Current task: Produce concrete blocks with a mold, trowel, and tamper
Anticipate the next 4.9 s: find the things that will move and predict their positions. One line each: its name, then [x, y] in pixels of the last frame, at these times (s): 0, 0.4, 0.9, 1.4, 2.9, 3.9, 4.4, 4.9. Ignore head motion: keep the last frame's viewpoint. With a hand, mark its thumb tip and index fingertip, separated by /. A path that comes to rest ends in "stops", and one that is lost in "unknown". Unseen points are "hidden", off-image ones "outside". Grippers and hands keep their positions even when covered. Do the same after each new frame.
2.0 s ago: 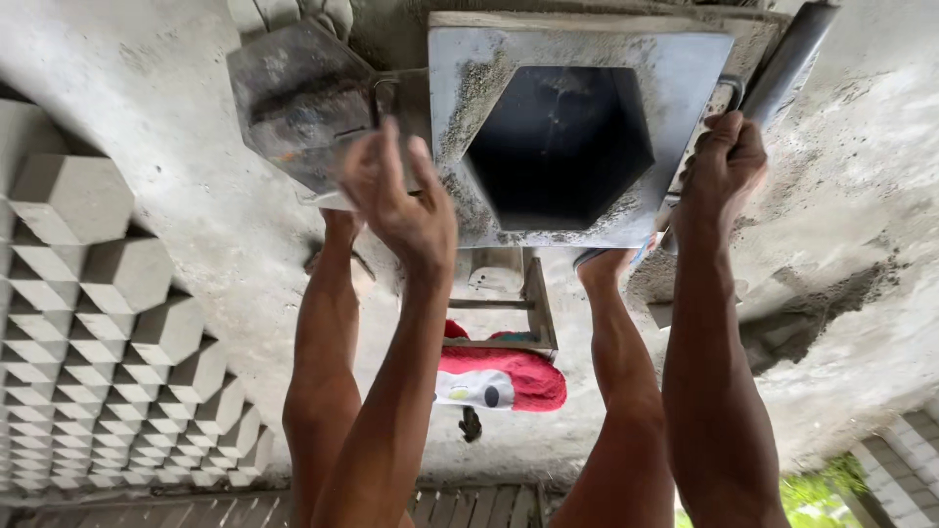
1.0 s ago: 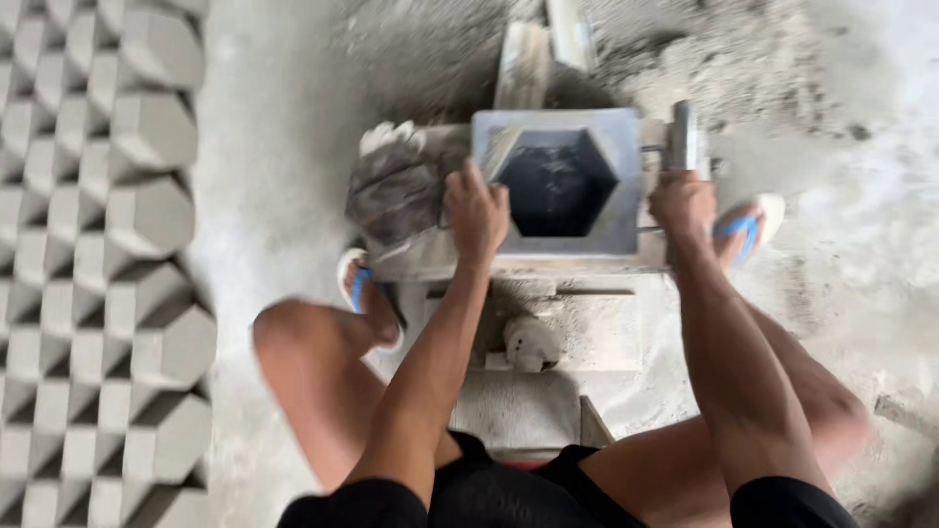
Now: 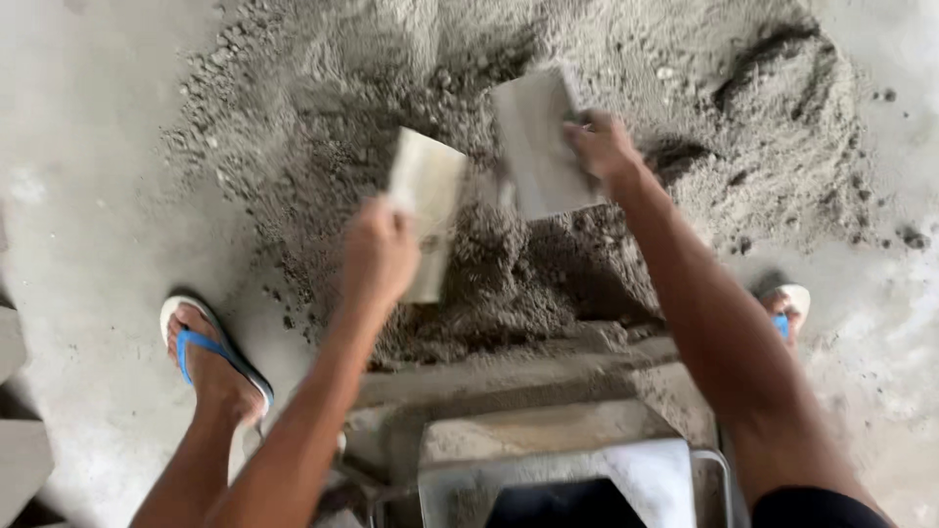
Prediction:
cement-stained scraper board: [425, 213] [389, 146] [437, 239] [482, 335] outside [387, 500] outside [553, 518]
flat metal scraper: [543, 142] [511, 110] [573, 242] [738, 350] [712, 491] [508, 417] outside outside
left hand: [406, 217]/[404, 218] [390, 165]/[390, 178] [443, 266]/[440, 267] [480, 389]/[475, 374] outside/[356, 459] outside/[383, 478] outside outside/[536, 490]
right hand: [540, 134]/[558, 127] [528, 128]/[522, 131] [554, 273]/[575, 236] [711, 387]/[729, 313] [748, 449]/[724, 415] [549, 396]/[525, 365] outside outside

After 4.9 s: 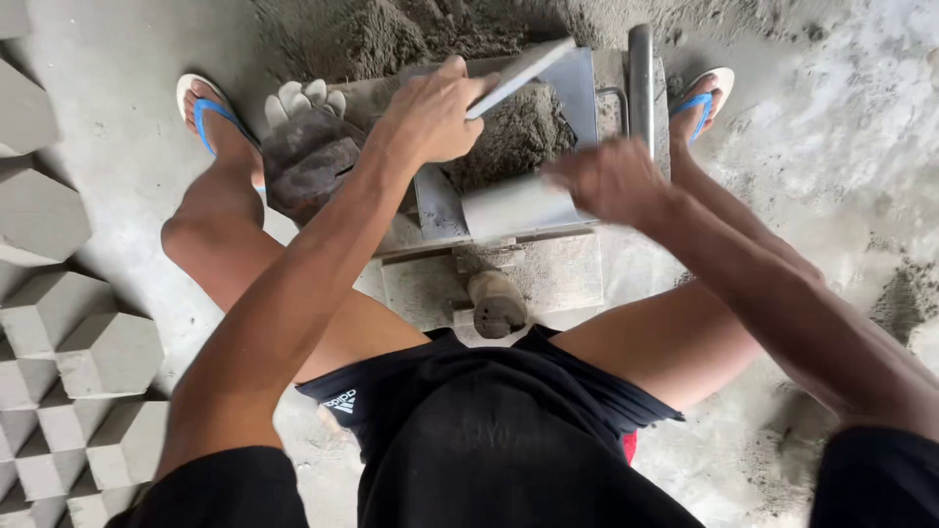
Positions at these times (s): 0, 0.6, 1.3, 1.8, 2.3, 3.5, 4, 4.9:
steel pipe: [641, 103] [641, 103] [641, 103] [641, 103] [641, 103] [641, 103] [648, 142] [542, 168]
wooden hexagonal tamper: hidden hidden hidden hidden hidden [142, 329] [542, 123] [506, 135]
cement-stained scraper board: [506, 81] [456, 105] [375, 62] outside [451, 23] stops
flat metal scraper: [521, 208] [532, 96] [666, 120] outside [546, 2] stops
left hand: [476, 115]/[496, 80] [482, 177]/[461, 161] [398, 139]/[394, 105] outside [398, 0]/outside [178, 316]/[145, 290] [581, 140]/[546, 80] [471, 138]/[459, 81]
right hand: [582, 160]/[549, 172] [565, 157]/[568, 110] [665, 168]/[673, 181] outside outside [583, 39]/[584, 50] [635, 123]/[662, 104] [592, 157]/[591, 159]

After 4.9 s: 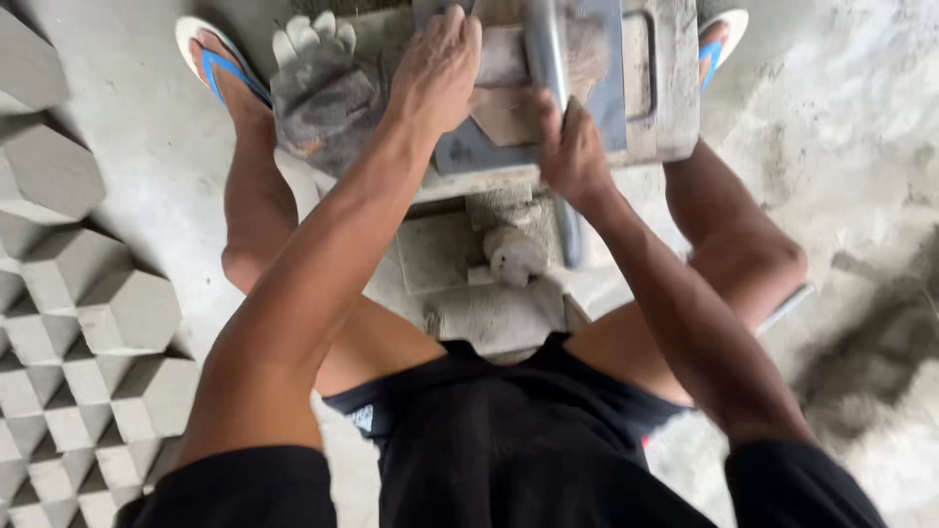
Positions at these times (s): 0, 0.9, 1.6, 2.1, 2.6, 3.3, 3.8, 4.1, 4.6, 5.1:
steel pipe: [553, 110] [565, 150] [653, 105] [616, 54] [631, 80] [649, 112] stops
wooden hexagonal tamper: [516, 73] hidden [531, 80] [519, 72] [228, 309] [251, 378] hidden hidden hidden hidden
shiny metal finishing trowel: hidden hidden hidden hidden hidden hidden [857, 288] [765, 317] [652, 310] [785, 311]
right hand: [605, 96]/[603, 99] [544, 100]/[543, 106] [682, 119]/[672, 129] [602, 55]/[584, 86] [209, 249]/[219, 255] [579, 61]/[634, 24] outside [775, 326]/[791, 334] [658, 323]/[654, 313] [778, 316]/[779, 334]

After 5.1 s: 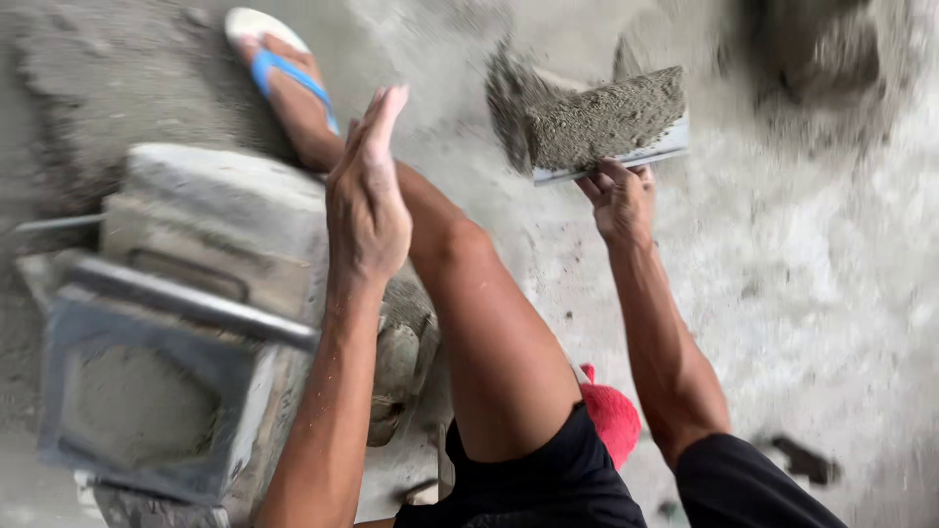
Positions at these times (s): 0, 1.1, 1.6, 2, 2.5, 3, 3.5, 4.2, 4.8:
shiny metal finishing trowel: [609, 132] hidden [192, 442] [142, 397] [28, 362] [75, 454] [97, 398] [23, 494] [623, 114]
left hand: [371, 153]/[397, 93] [94, 513]/[56, 501] outside [87, 471]/[75, 465] [76, 439]/[20, 440] outside/[10, 522] [98, 439]/[46, 437] outside [526, 107]/[535, 78]

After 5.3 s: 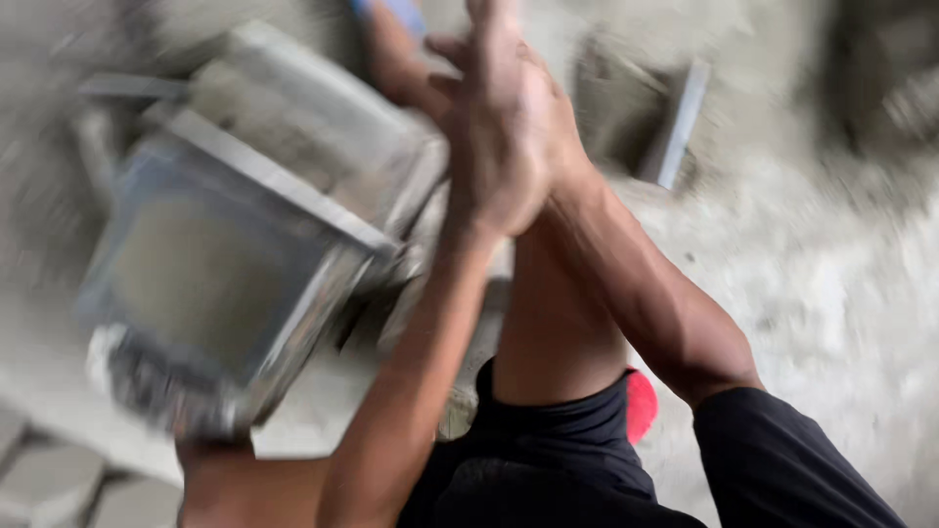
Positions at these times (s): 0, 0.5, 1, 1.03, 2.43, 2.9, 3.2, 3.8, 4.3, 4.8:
dark hexagonal press plate with handle: [164, 389] [164, 389] [178, 393] [170, 398] [225, 281] [182, 307] stops
steel pipe: [279, 179] [279, 179] [279, 179] [279, 179] [202, 262] [224, 354] [210, 346] [202, 353] [209, 330] [237, 339]
left hand: [520, 76]/[500, 7] [60, 432]/[36, 423] [188, 370]/[150, 385] [184, 373]/[146, 392] [266, 241]/[204, 226] [302, 314]/[155, 300] [310, 310]/[172, 289] [304, 309]/[165, 296] [306, 311]/[164, 301] [262, 316]/[143, 306]
right hand: [524, 22]/outside [76, 370]/[30, 354] [137, 309]/[163, 261] [159, 273]/[185, 232] [139, 268]/[192, 221] [186, 354]/[240, 355] [198, 346]/[256, 359] [227, 323]/[218, 350] [242, 326]/[251, 317] [234, 309]/[297, 326]

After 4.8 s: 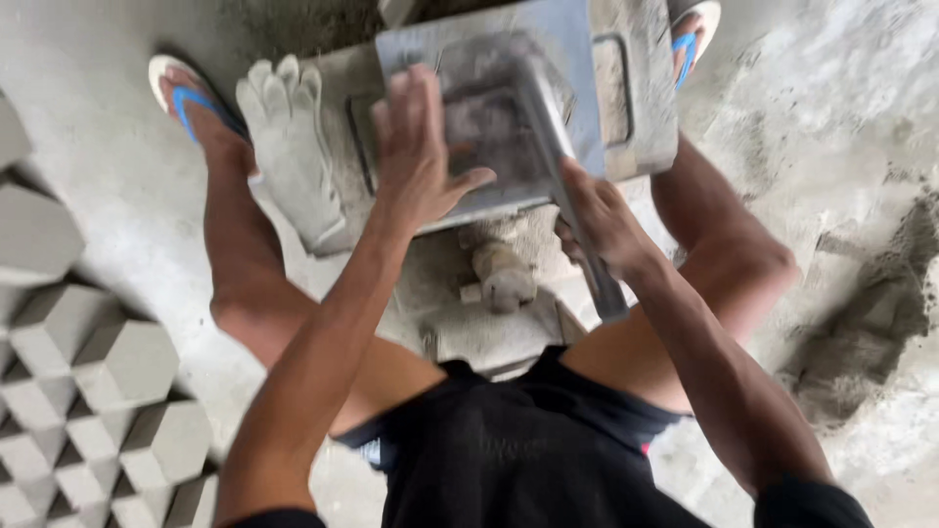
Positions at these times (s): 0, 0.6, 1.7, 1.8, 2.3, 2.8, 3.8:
square metal mold with hexagonal cavity: [493, 111] [492, 124] [534, 275] [528, 296] [504, 287] [499, 267] [499, 267]
dark hexagonal press plate with handle: [493, 114] [493, 114] [533, 283] [531, 303] [543, 368] [528, 299] [314, 192]
steel pipe: [569, 183] [641, 67] [641, 168] stops
left hand: [484, 175]/[416, 81] [345, 92]/[363, 120] [401, 241]/[411, 261] [402, 274]/[415, 293] [416, 279]/[414, 276] [544, 345]/[527, 299] [345, 198]/[303, 164]
right hand: [569, 160]/[558, 208] [634, 51]/[639, 38] [623, 236]/[596, 252] [625, 235]/[603, 262] [579, 250]/[566, 253] [557, 343]/[543, 308] [353, 200]/[323, 173]

